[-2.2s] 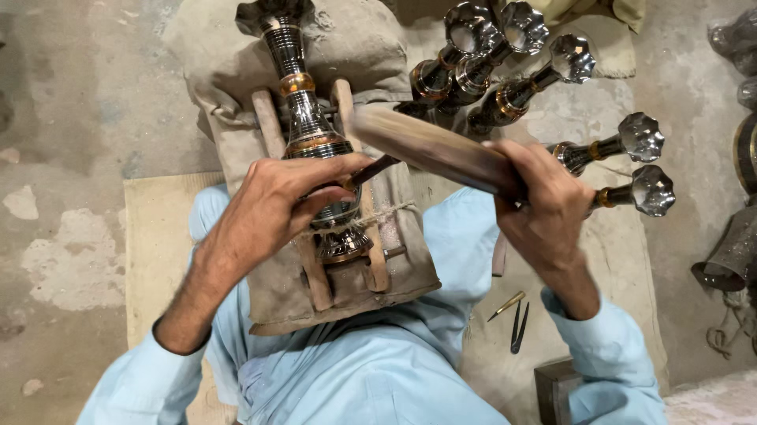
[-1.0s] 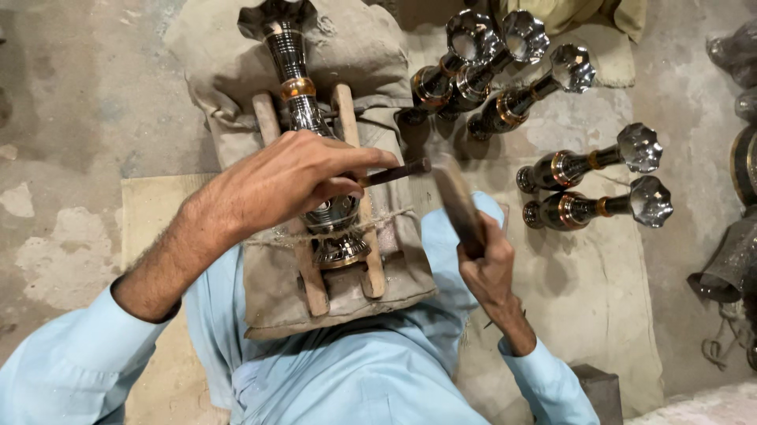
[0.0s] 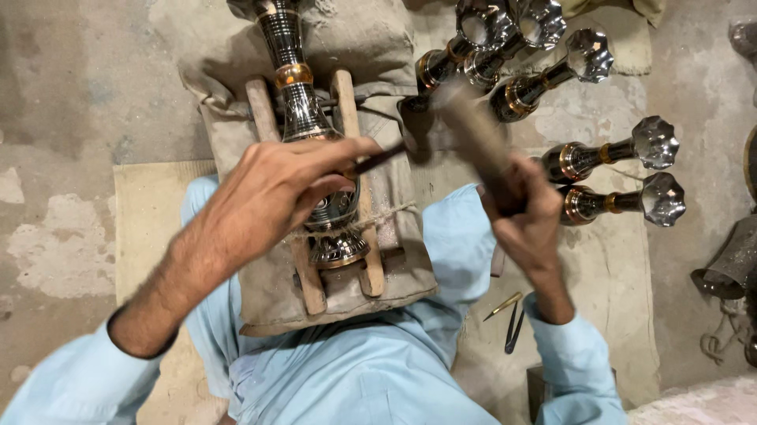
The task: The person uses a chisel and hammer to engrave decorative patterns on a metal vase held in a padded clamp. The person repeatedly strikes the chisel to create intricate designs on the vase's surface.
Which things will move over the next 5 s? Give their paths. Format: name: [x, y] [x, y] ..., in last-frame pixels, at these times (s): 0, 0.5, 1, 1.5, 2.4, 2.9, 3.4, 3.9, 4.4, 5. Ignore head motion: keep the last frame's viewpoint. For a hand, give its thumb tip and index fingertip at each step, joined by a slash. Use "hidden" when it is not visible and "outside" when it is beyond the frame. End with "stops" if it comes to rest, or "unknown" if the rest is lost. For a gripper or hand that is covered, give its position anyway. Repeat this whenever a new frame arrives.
dark metal chisel: [374, 162] [360, 141] [327, 138] [294, 155] [289, 156] [308, 146] [343, 153] [369, 160] [380, 161] [379, 163]
flat wooden mallet stick: [483, 148] [490, 90] [464, 52] [449, 96] [347, 41] [456, 58] [500, 92] [578, 119] [433, 198] [459, 166]
left hand: [346, 187]/[373, 149] [341, 179]/[351, 130] [331, 178]/[311, 127] [320, 182]/[283, 143] [321, 179]/[276, 148] [323, 185]/[297, 137] [330, 192]/[332, 141] [345, 194]/[361, 145] [347, 189]/[380, 145] [346, 188]/[375, 149]
right hand: [481, 190]/[508, 159] [534, 135]/[535, 84] [517, 104]/[488, 41] [507, 114]/[450, 59] [491, 83]/[425, 41] [493, 112]/[458, 51] [494, 137]/[485, 83] [494, 181]/[537, 128] [457, 231]/[444, 180] [482, 199]/[489, 163]

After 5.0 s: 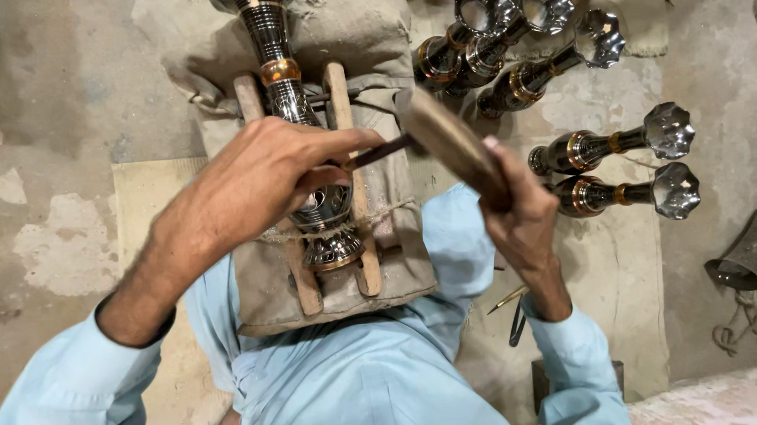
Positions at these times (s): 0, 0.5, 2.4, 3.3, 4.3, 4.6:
dark metal chisel: [376, 153] [348, 124] [276, 152] [315, 137] [376, 149] [385, 167]
flat wooden mallet stick: [464, 153] [546, 64] hidden [389, 67] [433, 192] [545, 153]
left hand: [342, 180]/[371, 139] [333, 169]/[338, 113] [313, 173]/[260, 138] [319, 179]/[299, 125] [345, 179]/[377, 132] [347, 185]/[384, 151]
right hand: [488, 188]/[494, 150] [514, 123]/[584, 30] unknown

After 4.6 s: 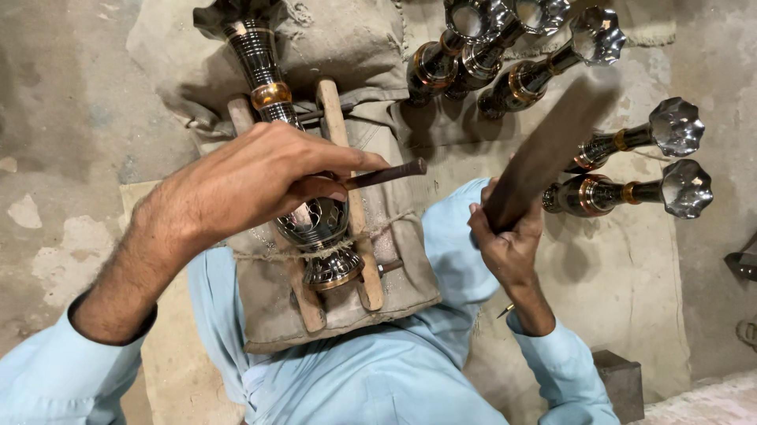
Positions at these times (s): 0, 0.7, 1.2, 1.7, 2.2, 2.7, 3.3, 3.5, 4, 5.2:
dark metal chisel: [381, 176] [369, 154] [330, 130] [277, 156] [270, 166] [352, 145] [384, 175] [386, 185] [380, 169] [372, 166]
flat wooden mallet stick: [546, 151] [515, 119] [511, 78] [470, 24] [390, 44] [437, 153] [542, 181] [518, 197] [487, 193] [471, 154]
left hand: [343, 195]/[379, 160] [336, 187]/[360, 137] [327, 178]/[320, 121] [309, 187]/[263, 151] [310, 187]/[256, 151] [329, 191]/[343, 134] [344, 201]/[375, 161] [345, 203]/[384, 172] [345, 198]/[381, 159] [339, 194]/[370, 147]
right hand: [474, 208]/[497, 169] [486, 177]/[502, 136] [513, 110]/[507, 29] [482, 63]/[438, 5] [528, 92]/[429, 18] [488, 178]/[475, 132] [499, 198]/[516, 173] [494, 205]/[513, 187] [483, 225]/[493, 198] [499, 177]/[515, 143]

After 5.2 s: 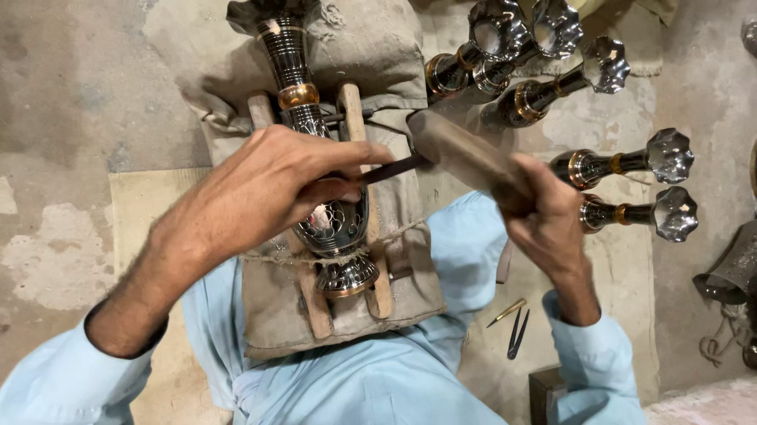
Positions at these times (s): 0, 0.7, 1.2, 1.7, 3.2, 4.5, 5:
dark metal chisel: [388, 170] [344, 128] [314, 125] [337, 125] [390, 190] [360, 131] [329, 126]
flat wooden mallet stick: [477, 163] [528, 66] [488, 15] [498, 52] [541, 182] [545, 65] [467, 61]
left hand: [352, 196]/[387, 151] [338, 179]/[334, 121] [328, 178]/[303, 122] [329, 182]/[327, 121] [339, 203]/[389, 172] [336, 176]/[351, 121] [333, 176]/[320, 114]
right hand: [502, 187]/[521, 155] [519, 114]/[507, 39] [474, 60]/outside [512, 121]/[543, 35] [500, 207]/[527, 177] [533, 157]/[572, 86] [535, 93]/[506, 25]

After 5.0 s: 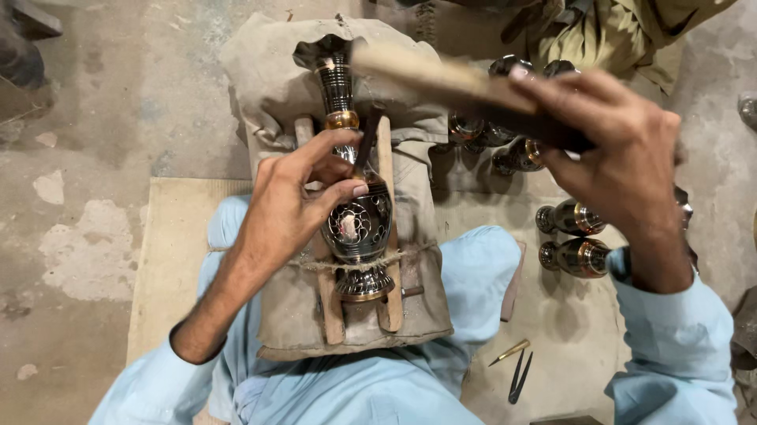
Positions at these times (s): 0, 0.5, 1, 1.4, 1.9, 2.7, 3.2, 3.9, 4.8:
dark metal chisel: [365, 144] [338, 135] [406, 158] [412, 169] [409, 154] [354, 123] [387, 140] [373, 118] [325, 131]
flat wooden mallet stick: [485, 99] [477, 44] [480, 148] [585, 128] [550, 148] [539, 199] [521, 148] [504, 26] outside
left hand: [365, 187]/[359, 134] [355, 178]/[335, 133] [382, 193]/[405, 145] [381, 194]/[411, 153] [385, 183]/[405, 138] [351, 165]/[350, 113] [372, 177]/[385, 127] [371, 163]/[367, 107] [353, 162]/[329, 132]
right hand: [541, 128]/[518, 72] [528, 82]/[477, 17] [512, 194]/[503, 139] [548, 210]/[569, 156] [546, 193]/[560, 127] [467, 258]/[477, 231] [562, 202]/[561, 143] [577, 73]/[531, 7] [405, 1]/outside

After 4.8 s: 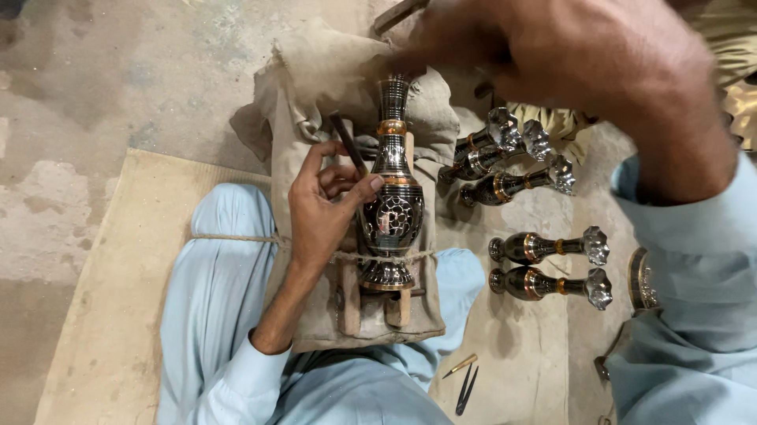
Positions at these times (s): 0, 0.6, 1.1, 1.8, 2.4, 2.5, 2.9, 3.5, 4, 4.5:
dark metal chisel: [351, 146] [345, 143] [394, 143] [419, 170] [391, 142] [391, 141] [386, 137] [355, 142] [412, 158] [419, 168]
flat wooden mallet stick: [473, 35] [399, 12] [473, 37] [523, 150] [515, 75] [527, 96] [506, 54] [453, 36] [488, 135] [531, 174]
left hand: [376, 180]/[351, 148] [371, 174]/[350, 143] [389, 184]/[387, 138] [397, 197]/[419, 155] [392, 184]/[388, 137] [391, 184]/[387, 137] [391, 183]/[381, 138] [377, 180]/[358, 146] [398, 195]/[409, 148] [400, 197]/[419, 156]
right hand: [479, 64]/[454, 17] [442, 58]/[429, 26] [517, 85]/[497, 9] [576, 169]/[575, 120] [565, 125]/[543, 65] [571, 107]/[540, 49] [555, 87]/[506, 41] [524, 66]/[493, 17] [531, 179]/[517, 126] [574, 208]/[579, 146]

